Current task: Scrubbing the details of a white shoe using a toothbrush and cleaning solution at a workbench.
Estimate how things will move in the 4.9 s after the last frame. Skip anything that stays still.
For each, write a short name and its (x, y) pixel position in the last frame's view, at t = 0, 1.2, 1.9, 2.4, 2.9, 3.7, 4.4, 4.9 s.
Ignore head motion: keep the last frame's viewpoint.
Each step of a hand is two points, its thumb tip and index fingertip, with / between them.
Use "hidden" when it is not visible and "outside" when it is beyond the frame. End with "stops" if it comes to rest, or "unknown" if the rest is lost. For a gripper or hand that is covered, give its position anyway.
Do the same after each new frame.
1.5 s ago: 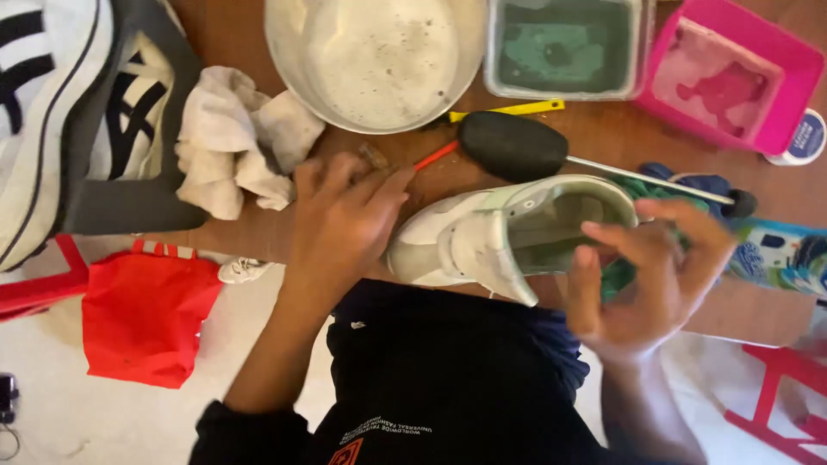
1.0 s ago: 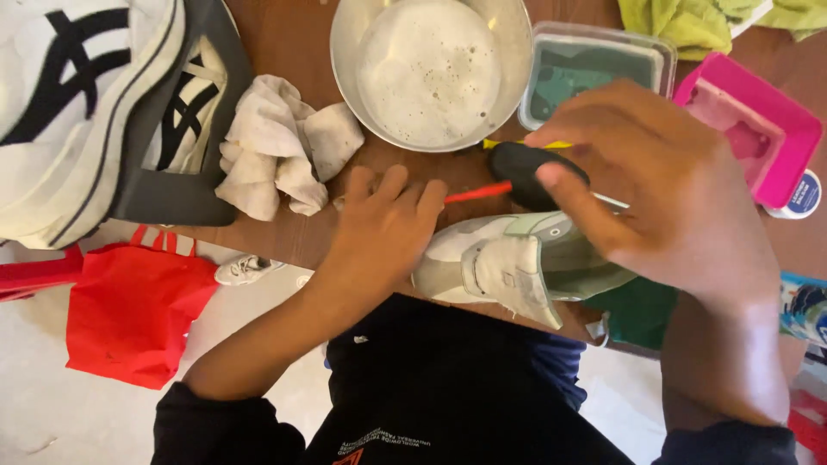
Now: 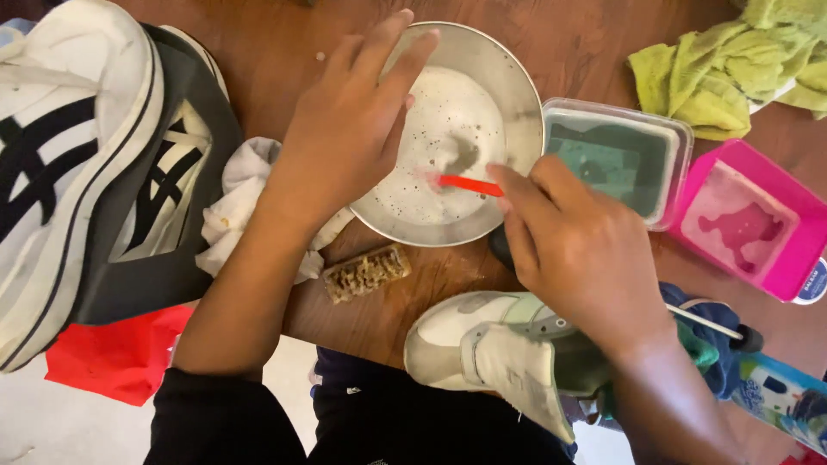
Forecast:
red toothbrush: (491, 189) (476, 180) (528, 161) (567, 194) (811, 227) (776, 251) (689, 209) (657, 216)
left hand: (395, 98)/(427, 38) (373, 129)/(417, 81) (397, 114)/(422, 79) (400, 125)/(442, 115) (579, 230)/(594, 227) (622, 251)/(693, 245) (588, 294)/(600, 230) (570, 285)/(584, 233)
right hand: (516, 200)/(498, 171) (515, 195)/(495, 172) (599, 197)/(572, 171) (638, 222)/(582, 186) outside (792, 261)/(788, 273) (716, 238)/(712, 225) (685, 234)/(682, 227)

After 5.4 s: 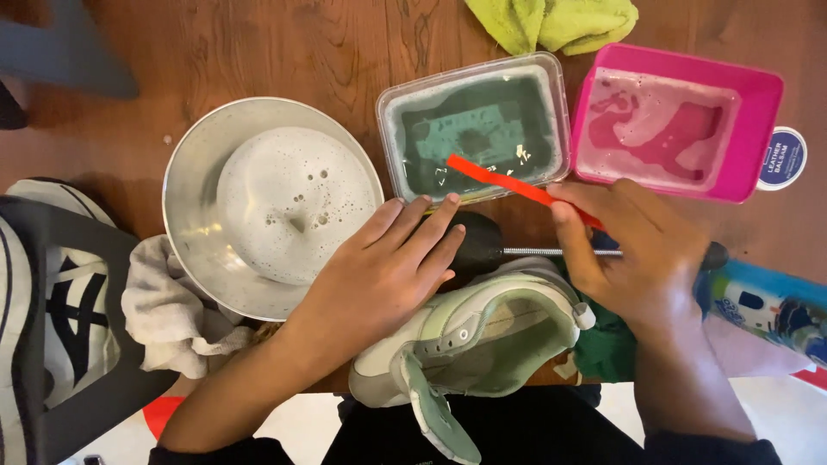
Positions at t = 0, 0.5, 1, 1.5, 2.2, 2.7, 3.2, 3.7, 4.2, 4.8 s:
red toothbrush: (523, 189) (513, 199) (560, 175) (586, 359) (497, 428) (516, 440) outside (499, 396) (496, 360) (511, 379)
white and pale green sneaker: (463, 341) (463, 341) (463, 355) (472, 343) (479, 324) (478, 338) (470, 348) (469, 313) (463, 285) (452, 301)
left hand: (452, 264)/(449, 228) (420, 258)/(453, 232) outside/(433, 430) (448, 389)/(440, 352) (416, 409)/(396, 354) (398, 437)/(384, 371) (436, 464)/(409, 361) (451, 429)/(414, 336) (433, 381)/(397, 296) outside/(374, 321)
right hand: (561, 197)/(560, 189) (564, 212)/(549, 163) (587, 191)/(616, 216) (600, 391)/(655, 363) (510, 453)/(531, 417) outside/(536, 420) outside/(517, 432) (522, 417)/(512, 372) (514, 361)/(517, 358) (488, 389)/(548, 368)

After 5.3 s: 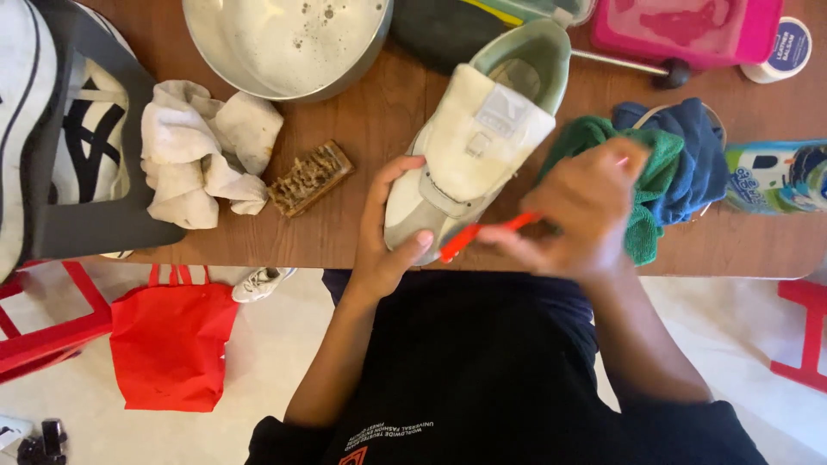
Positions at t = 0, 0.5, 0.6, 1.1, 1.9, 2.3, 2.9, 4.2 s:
red toothbrush: (510, 225) (516, 202) (500, 225) (502, 243) (486, 249) (516, 210) (499, 215) (508, 224)
left hand: (428, 230)/(418, 163) (431, 221)/(420, 163) (420, 222)/(412, 165) (420, 220)/(413, 162) (401, 212)/(403, 159) (408, 213)/(406, 162) (416, 218)/(413, 166) (418, 217)/(415, 165)
right hand: (475, 231)/(525, 216) (476, 203)/(519, 196) (458, 229)/(509, 219) (457, 248)/(512, 245) (449, 256)/(493, 241) (483, 211)/(521, 199) (463, 212)/(499, 211) (465, 220)/(513, 225)

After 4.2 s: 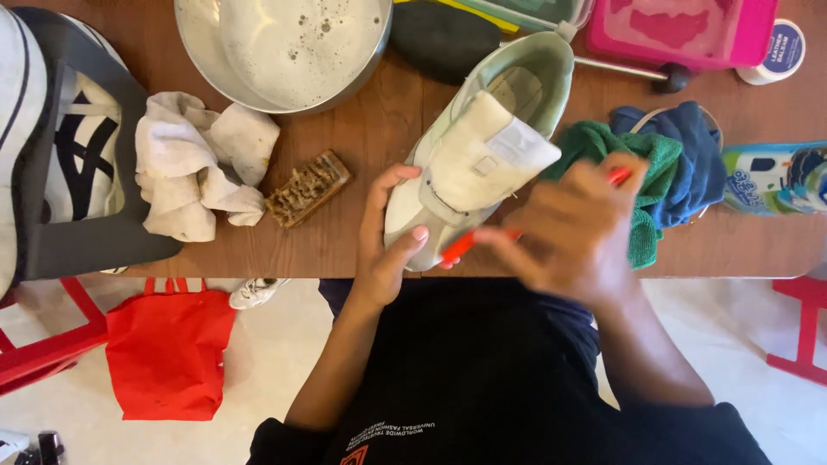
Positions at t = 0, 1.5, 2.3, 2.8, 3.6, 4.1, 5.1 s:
red toothbrush: (512, 234) (560, 175) (523, 182) (463, 240) (464, 261) (465, 257) (530, 215)
white and pale green sneaker: (478, 151) (480, 139) (472, 135) stops
left hand: (421, 229)/(416, 175) (446, 236)/(422, 191) (471, 240)/(409, 183) (453, 222)/(412, 190) (451, 234)/(402, 199) (454, 234)/(404, 202) (462, 245)/(401, 197)
right hand: (468, 231)/(516, 235) (580, 126)/(606, 173) (552, 127)/(566, 171) (481, 190)/(509, 221) (486, 222)/(501, 242) (497, 225)/(508, 239) (575, 176)/(578, 216)

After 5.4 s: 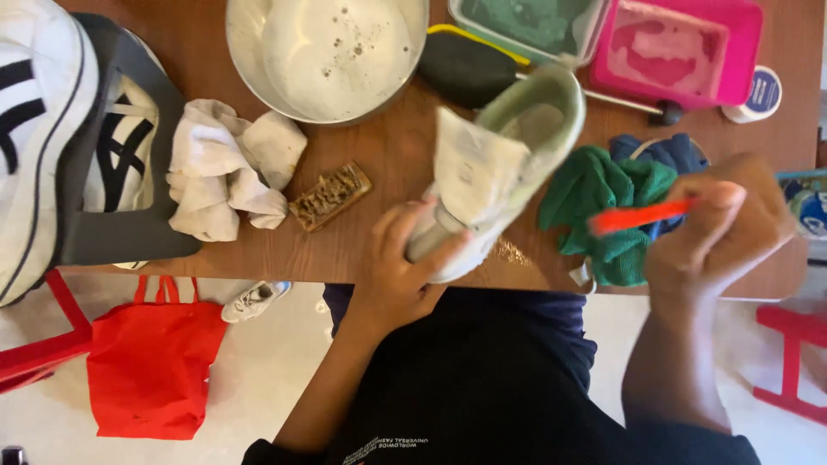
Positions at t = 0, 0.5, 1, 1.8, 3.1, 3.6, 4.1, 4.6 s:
red toothbrush: (663, 211) outside (404, 33) (383, 17) outside (711, 42) (717, 37) (643, 14)
white and pale green sneaker: (494, 173) (498, 201) stops
left hand: (449, 263)/(465, 235) (323, 166)/(351, 128) (292, 14)/outside (280, 6)/outside (600, 132)/(600, 96) (647, 109)/(637, 77) (635, 102)/(628, 62) (571, 65)/(564, 48)
right hand: (731, 192)/(668, 200) (476, 2)/outside (390, 40)/(384, 38) (400, 17)/(403, 19) outside (718, 53)/(717, 48) (723, 48)/(724, 43) (660, 42)/(657, 37)

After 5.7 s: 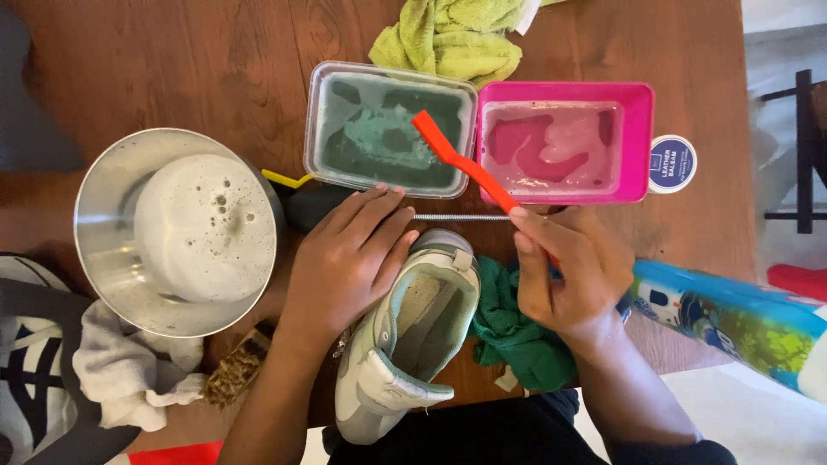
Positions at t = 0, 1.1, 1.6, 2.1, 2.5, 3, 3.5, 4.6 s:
red toothbrush: (485, 181) (524, 295) (496, 447) (425, 435) (423, 429) (395, 439) outside (390, 446)
white and pale green sneaker: (403, 338) (412, 331) (406, 309) (401, 307) (404, 304) (404, 304) (400, 305) (399, 297)
left hand: (412, 229)/(409, 212) (418, 460)/(365, 419) (393, 425)/(342, 413) (403, 432)/(333, 414) (406, 427)/(334, 409) (404, 432)/(332, 406) (385, 447)/(331, 405) (394, 430)/(326, 406)
right hand: (525, 231)/(520, 215) (549, 333)/(547, 284) outside/(524, 436) (393, 441)/(451, 420) (388, 424)/(445, 411) (359, 444)/(413, 418) outside/(403, 452) (356, 453)/(403, 418)

